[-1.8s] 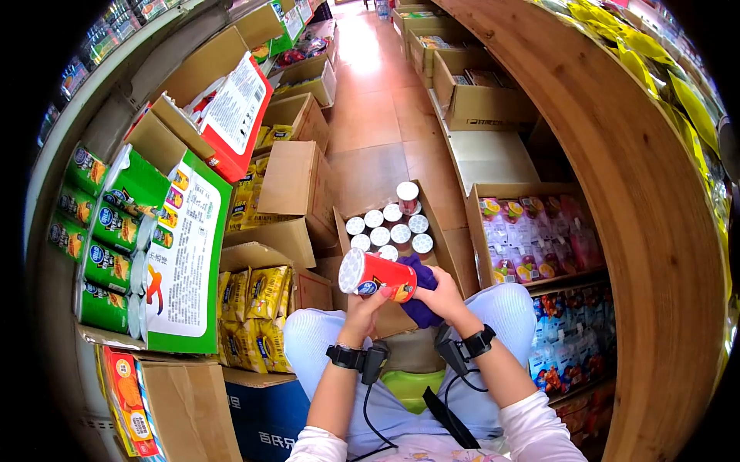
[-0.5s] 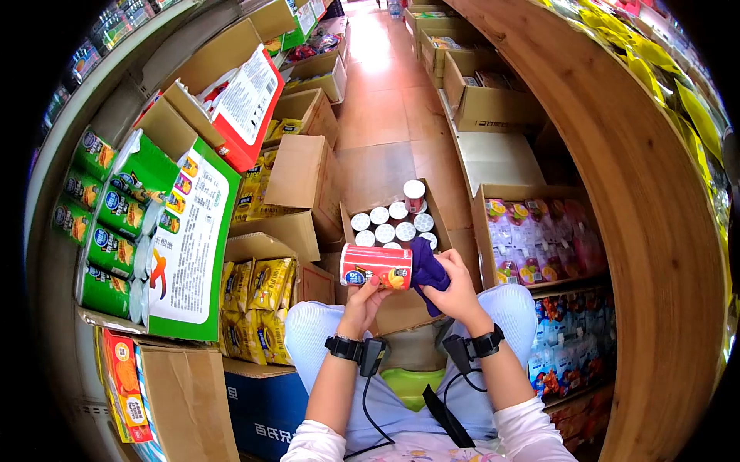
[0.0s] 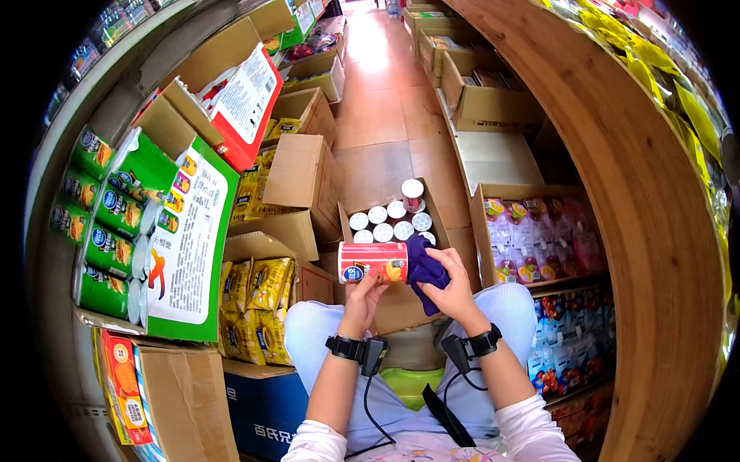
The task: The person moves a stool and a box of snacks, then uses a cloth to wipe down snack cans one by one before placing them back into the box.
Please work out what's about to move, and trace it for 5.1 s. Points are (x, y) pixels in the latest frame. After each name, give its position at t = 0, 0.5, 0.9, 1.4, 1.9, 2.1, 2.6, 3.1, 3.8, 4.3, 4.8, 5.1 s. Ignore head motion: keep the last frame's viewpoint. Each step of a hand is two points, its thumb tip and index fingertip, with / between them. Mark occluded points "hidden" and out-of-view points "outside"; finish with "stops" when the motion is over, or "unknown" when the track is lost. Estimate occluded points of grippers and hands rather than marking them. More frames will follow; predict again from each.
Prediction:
red snack can: (373, 262) (371, 265) (367, 261) (376, 266) (375, 266) (376, 264) (376, 265) (370, 262) (385, 268) (386, 274) (403, 282) (387, 279)
purple cloth: (425, 271) (418, 291) (421, 291) (429, 283) (424, 287) (424, 287) (426, 288) (418, 299) (429, 283) (427, 291) (434, 278) (420, 296)
left hand: (370, 270)/(370, 257) (371, 273)/(369, 259) (374, 271)/(367, 255) (376, 273)/(374, 260) (374, 272)/(374, 258) (377, 274)/(374, 258) (377, 271)/(375, 257) (370, 270)/(366, 254) (400, 289)/(384, 253) (403, 290)/(388, 259) (412, 300)/(398, 264) (401, 293)/(387, 261)
right hand: (423, 284)/(425, 252) (419, 302)/(412, 271) (420, 298)/(415, 267) (424, 290)/(423, 259) (420, 294)/(418, 267) (421, 294)/(418, 267) (425, 291)/(421, 266) (419, 304)/(412, 279) (429, 284)/(428, 260) (425, 293)/(423, 271) (435, 278)/(437, 257) (418, 299)/(414, 277)

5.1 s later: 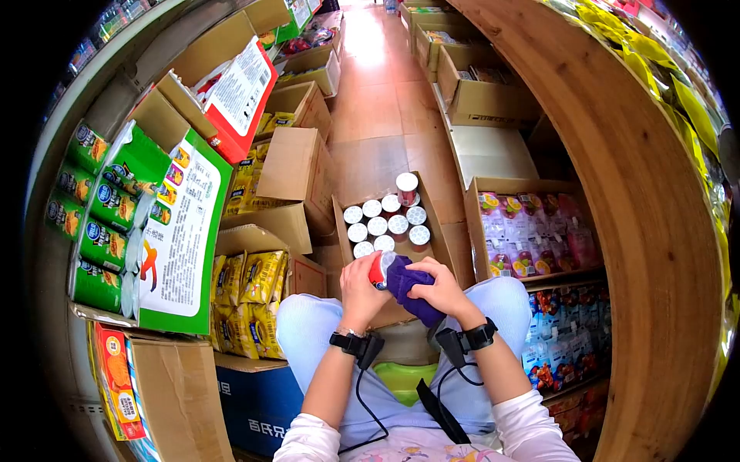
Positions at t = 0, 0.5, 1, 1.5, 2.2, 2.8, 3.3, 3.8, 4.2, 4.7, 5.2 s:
red snack can: (379, 271) (394, 277) (385, 273) (393, 281) (386, 268) (396, 253) (387, 260) (397, 261) (404, 262) (389, 256) (398, 256)
purple cloth: (413, 289) (426, 273) (415, 285) (429, 270) (424, 282) (434, 265) (428, 269) (436, 263) (443, 256) (428, 265) (437, 261)
left hand: (394, 286)/(379, 254) (404, 295)/(399, 258) (396, 290)/(388, 254) (398, 293)/(404, 265) (405, 288)/(374, 247) (403, 286)/(375, 242) (401, 281)/(368, 238) (413, 294)/(389, 251) (408, 289)/(392, 252) (411, 284)/(379, 249) (407, 286)/(381, 244)
right hand: (411, 292)/(407, 270) (425, 273)/(427, 252) (417, 291)/(412, 270) (429, 271)/(430, 250) (421, 284)/(417, 262) (433, 265)/(437, 243) (427, 272)/(427, 250) (434, 266)/(435, 243) (441, 260)/(447, 237) (427, 271)/(431, 246) (434, 265)/(440, 240)

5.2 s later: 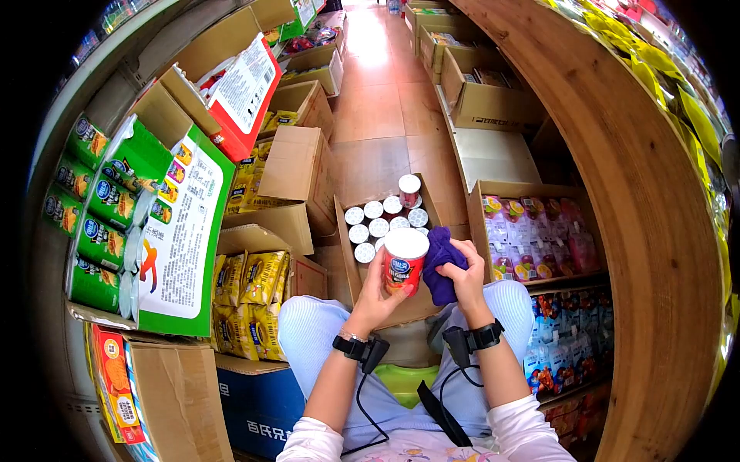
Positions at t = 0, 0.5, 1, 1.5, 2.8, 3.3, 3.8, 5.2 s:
red snack can: (404, 259) (403, 264) (401, 264) (405, 263) (406, 264) (402, 264) (408, 266) (408, 274)

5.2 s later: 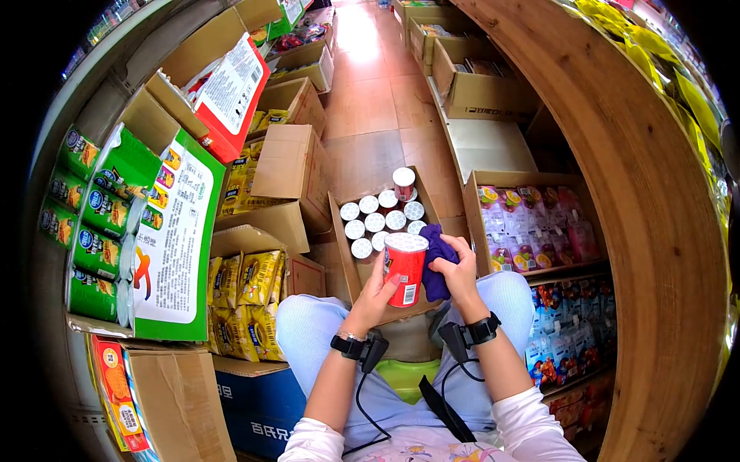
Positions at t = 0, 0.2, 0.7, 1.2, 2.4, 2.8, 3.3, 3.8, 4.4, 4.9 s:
red snack can: (404, 269) (404, 269) (396, 260) (372, 254) (362, 250) (371, 253) (363, 251) (374, 252) (385, 259) (387, 258)
purple cloth: hidden (437, 262) (433, 264) (411, 284) (415, 286) (428, 271) (413, 293) (428, 272) stops
left hand: (401, 279)/(389, 249) (402, 277)/(389, 247) (409, 279)/(382, 240) (379, 257)/(356, 234) (373, 262)/(359, 245) (381, 265)/(367, 248) (373, 259)/(358, 244) (397, 271)/(371, 245) (404, 281)/(381, 248) (389, 270)/(376, 247)

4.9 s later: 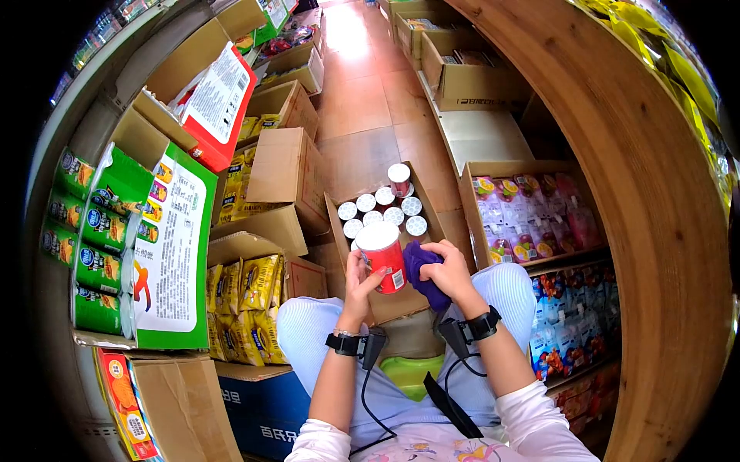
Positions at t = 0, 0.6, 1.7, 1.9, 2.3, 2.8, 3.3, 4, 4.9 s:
red snack can: (382, 256) (378, 259) (375, 264) (378, 263) (375, 263) (375, 257) (433, 222) (506, 240) (508, 237)
purple cloth: (423, 273) (421, 270) (419, 274) (421, 277) (419, 274) (419, 270) (414, 309) (383, 273) (420, 281)
left hand: (384, 269)/(371, 245) (394, 274)/(370, 243) (396, 278)/(366, 247) (394, 277)/(369, 244) (399, 276)/(366, 242) (393, 272)/(371, 246) (451, 245)/(425, 197) (498, 259)/(508, 222) (376, 263)/(355, 247)
right hand: (423, 273)/(422, 251) (424, 273)/(416, 250) (423, 276)/(412, 255) (422, 276)/(417, 256) (424, 276)/(413, 250) (425, 273)/(412, 249) (396, 284)/(395, 265) (386, 302)/(384, 279) (420, 304)/(409, 290)

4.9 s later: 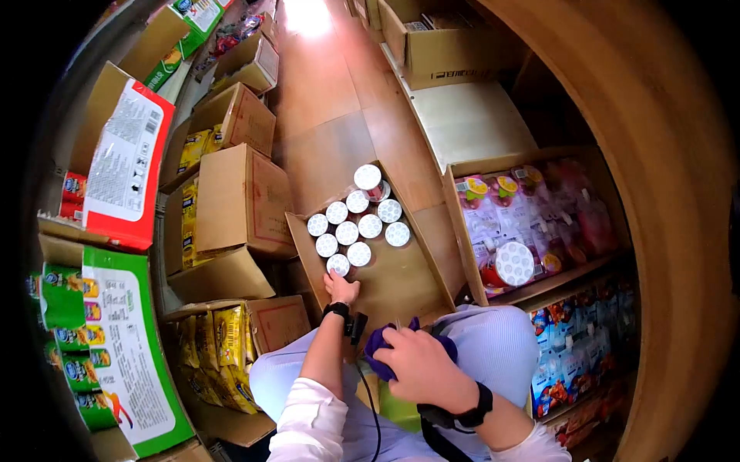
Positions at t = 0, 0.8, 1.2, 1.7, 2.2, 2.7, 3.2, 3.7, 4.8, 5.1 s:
purple cloth: (393, 348) (382, 342) (392, 322) (388, 338) (393, 340) (396, 332) (394, 338) (395, 345) stops
red snack can: (338, 267) (368, 297) (361, 292) (337, 341) (341, 331) (349, 325) (334, 323) (344, 329) (342, 323) (351, 315)
left hand: (356, 284)/(330, 267) (373, 301)/(349, 288) (373, 312)/(342, 280) (343, 338)/(336, 305) (353, 341)/(330, 289) (370, 348)/(334, 285) (345, 346)/(327, 295) (330, 331)/(330, 294) (332, 331)/(327, 295) (373, 343)/(341, 294)
right hand: (395, 377)/(381, 361) (388, 366)/(374, 347) (397, 331)/(397, 303) (390, 327)/(384, 303) (386, 323)/(386, 309) (403, 311)/(393, 304) (392, 325)/(384, 309) stops

